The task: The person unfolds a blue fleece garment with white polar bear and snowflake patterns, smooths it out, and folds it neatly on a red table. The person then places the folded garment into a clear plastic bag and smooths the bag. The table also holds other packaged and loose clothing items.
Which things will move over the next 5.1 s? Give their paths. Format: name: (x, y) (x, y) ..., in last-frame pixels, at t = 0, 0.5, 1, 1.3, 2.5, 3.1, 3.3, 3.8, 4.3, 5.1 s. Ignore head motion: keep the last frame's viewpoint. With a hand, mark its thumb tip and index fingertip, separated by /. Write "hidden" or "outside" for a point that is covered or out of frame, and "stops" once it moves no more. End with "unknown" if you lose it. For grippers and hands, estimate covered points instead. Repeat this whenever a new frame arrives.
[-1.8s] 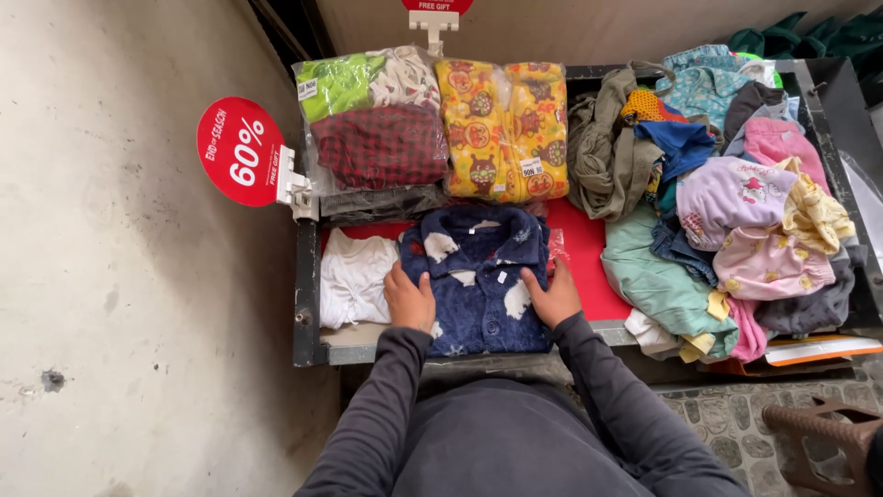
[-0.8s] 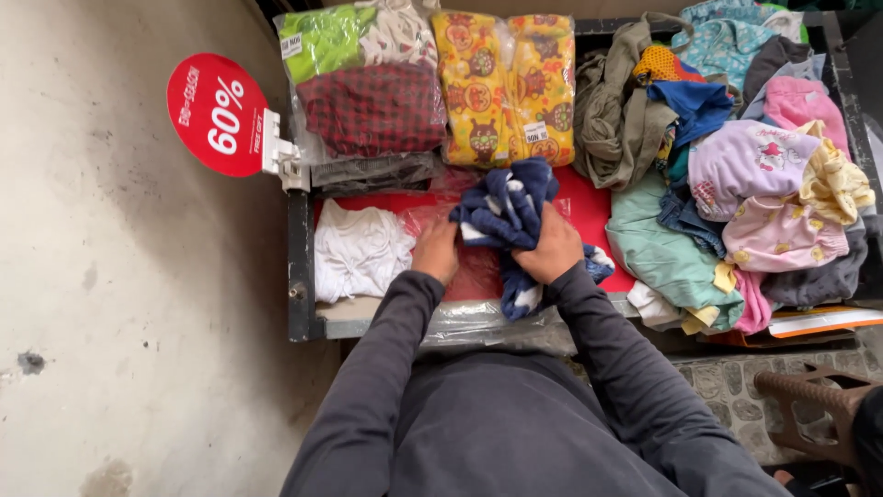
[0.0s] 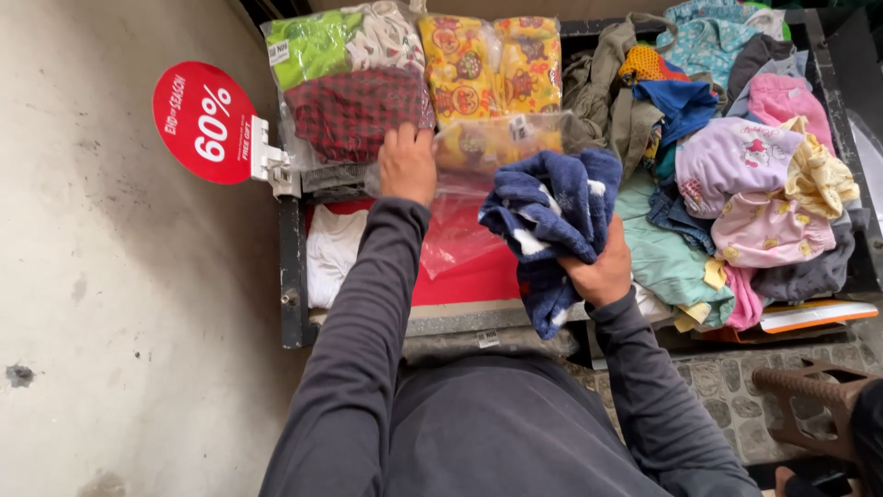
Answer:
blue fleece garment with polar bears: (555, 224) (597, 222) (591, 223) (575, 232) (551, 230) (515, 284) (525, 270) (493, 287) (491, 269) (500, 280)
clear plastic bag: (469, 186) (450, 187) (376, 209) (401, 236) (390, 222) (398, 204) (396, 206) (394, 218) (451, 189) (453, 190)
left hand: (437, 147)/(427, 141) (417, 163)/(422, 165) (423, 154)/(435, 172) (435, 185)/(431, 181) (417, 264)/(433, 236) (444, 280)/(478, 235) (441, 295)/(473, 248) (434, 277)/(446, 246) (465, 279)/(481, 259) (436, 267)/(440, 260)
right hand: (561, 250)/(595, 206) (610, 251)/(633, 217) (598, 245)/(622, 221) (573, 248)/(607, 225) (552, 229)/(576, 197) (529, 295)/(531, 241) (534, 269)/(555, 242) (487, 295)/(464, 262) (492, 269)/(503, 263) (509, 276)/(511, 256)

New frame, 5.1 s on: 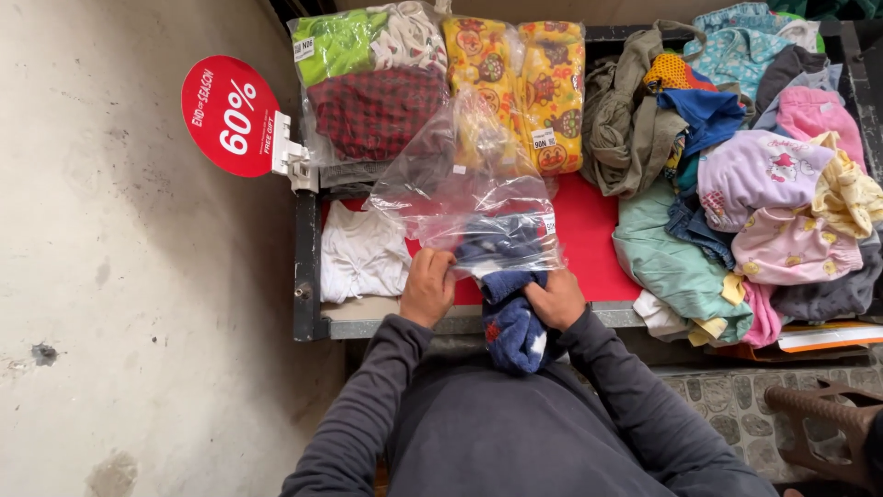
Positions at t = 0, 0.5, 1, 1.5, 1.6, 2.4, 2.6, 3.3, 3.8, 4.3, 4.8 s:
blue fleece garment with polar bears: (512, 286) (517, 288) (523, 269) (478, 271) (480, 267) (479, 268) (483, 267) (488, 257) (495, 275) (492, 278) (492, 254)
clear plastic bag: (469, 193) (467, 186) (483, 213) (477, 223) (482, 223) (477, 227) (482, 234) (503, 232) (505, 237) (495, 250) (494, 239)
left hand: (448, 270)/(453, 262) (444, 265)/(442, 250) (471, 309)/(471, 288) (428, 278)/(424, 270) (427, 273)/(421, 284) (475, 295)/(464, 278) (485, 287)/(473, 299) (565, 299)/(565, 281) (432, 237)/(453, 245) (459, 242)/(486, 260) (479, 320)/(439, 250)
right hand: (522, 283)/(524, 263) (534, 272)/(532, 226) (546, 267)/(542, 238) (505, 265)/(518, 237) (523, 276)/(523, 267) (511, 274)/(510, 260) (512, 283)/(524, 250) (495, 286)/(492, 262) (505, 286)/(505, 249) (563, 244)/(538, 215) (488, 258)/(494, 225)

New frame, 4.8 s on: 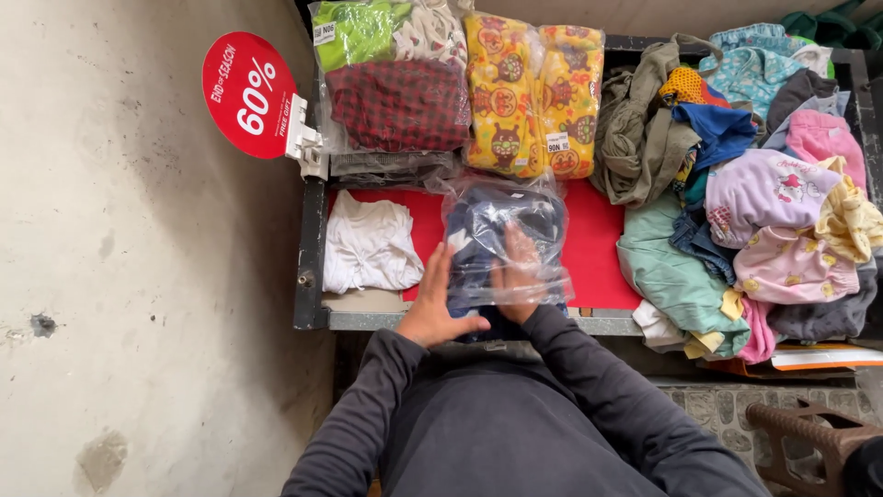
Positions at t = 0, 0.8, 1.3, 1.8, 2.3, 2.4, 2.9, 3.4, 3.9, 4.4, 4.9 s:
clear plastic bag: (504, 240) (492, 247) (489, 248) (488, 246) (487, 245) (489, 244) (490, 245) (489, 247) (488, 257) (494, 249) (498, 242)
left hand: (484, 320)/(448, 247) (447, 322)/(445, 293) (498, 307)/(495, 298) (475, 275)/(466, 245) (471, 265)/(467, 228) (481, 267)/(489, 229) (472, 266)/(466, 233) (477, 269)/(475, 239) (492, 301)/(483, 269) (487, 319)/(478, 290) (474, 299)/(486, 262)
right hand: (495, 258)/(504, 226) (456, 259)/(463, 220) (500, 243)/(483, 211) (499, 252)/(530, 217) (500, 250)/(502, 226) (500, 247)/(500, 223) (498, 256)/(527, 227) (507, 223)/(516, 238) (484, 316)/(499, 257) (507, 316)/(501, 265) (517, 304)/(510, 264)

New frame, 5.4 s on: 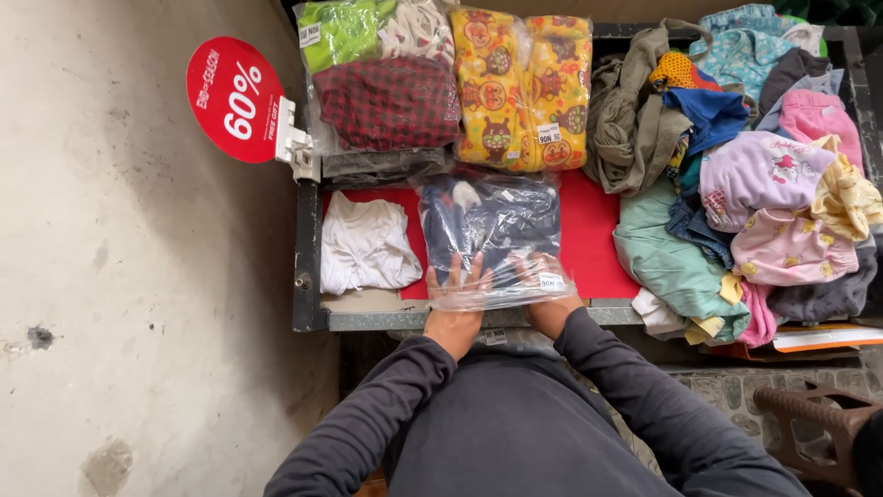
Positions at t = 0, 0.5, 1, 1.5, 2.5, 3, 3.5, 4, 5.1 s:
left hand: (474, 296)/(493, 268) (462, 291)/(480, 262) (467, 301)/(471, 289) (469, 301)/(473, 291) (464, 338)/(467, 313) (474, 328)/(457, 286) (475, 360)/(456, 315) (460, 282)/(445, 278) (442, 314)/(441, 244)
right hand: (526, 292)/(513, 263) (504, 309)/(519, 254) (509, 307)/(499, 276) (518, 298)/(514, 279) (531, 325)/(523, 297) (489, 287)/(505, 249) (486, 318)/(469, 291) (478, 307)/(471, 274) (492, 297)/(488, 314)

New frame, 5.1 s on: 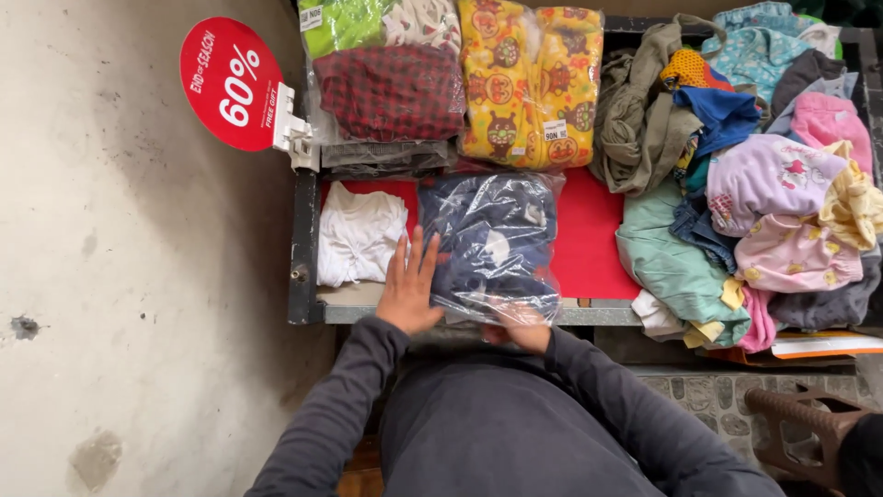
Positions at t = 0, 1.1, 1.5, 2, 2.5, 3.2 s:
clear plastic bag: (488, 248) (484, 241) (486, 238) (488, 229) stops
left hand: (437, 310)/(438, 240) (485, 295)/(472, 258) (487, 261)/(462, 243) (486, 255)/(475, 223) (480, 237)/(476, 216) (512, 242)/(470, 197)
right hand: (488, 294)/(485, 311) (501, 261)/(514, 222) (501, 251)/(513, 217) (507, 222)/(517, 201) (496, 242)/(511, 206) (488, 247)/(514, 205)

